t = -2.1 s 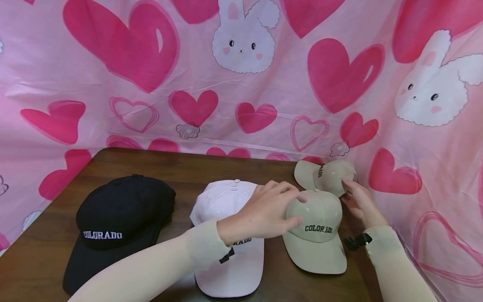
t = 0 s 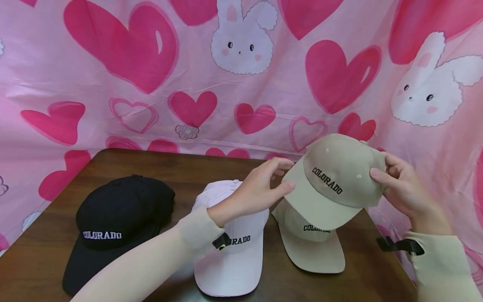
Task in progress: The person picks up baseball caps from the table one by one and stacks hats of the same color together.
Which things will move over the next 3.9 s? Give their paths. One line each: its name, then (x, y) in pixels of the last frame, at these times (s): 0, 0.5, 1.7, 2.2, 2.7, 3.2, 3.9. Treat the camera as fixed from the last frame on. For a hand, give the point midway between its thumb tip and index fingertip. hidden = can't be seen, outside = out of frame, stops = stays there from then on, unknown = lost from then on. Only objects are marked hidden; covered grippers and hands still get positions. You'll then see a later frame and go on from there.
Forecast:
beige Colorado baseball cap: (336, 179) (326, 220) (339, 230) (324, 230) (319, 230) (319, 229) (322, 227)
left hand: (294, 175) (310, 182) (322, 194) (313, 199) (308, 201) (306, 204) (315, 212)
right hand: (371, 165) (358, 201) (361, 196) (345, 205) (341, 209) (343, 209) (347, 206)

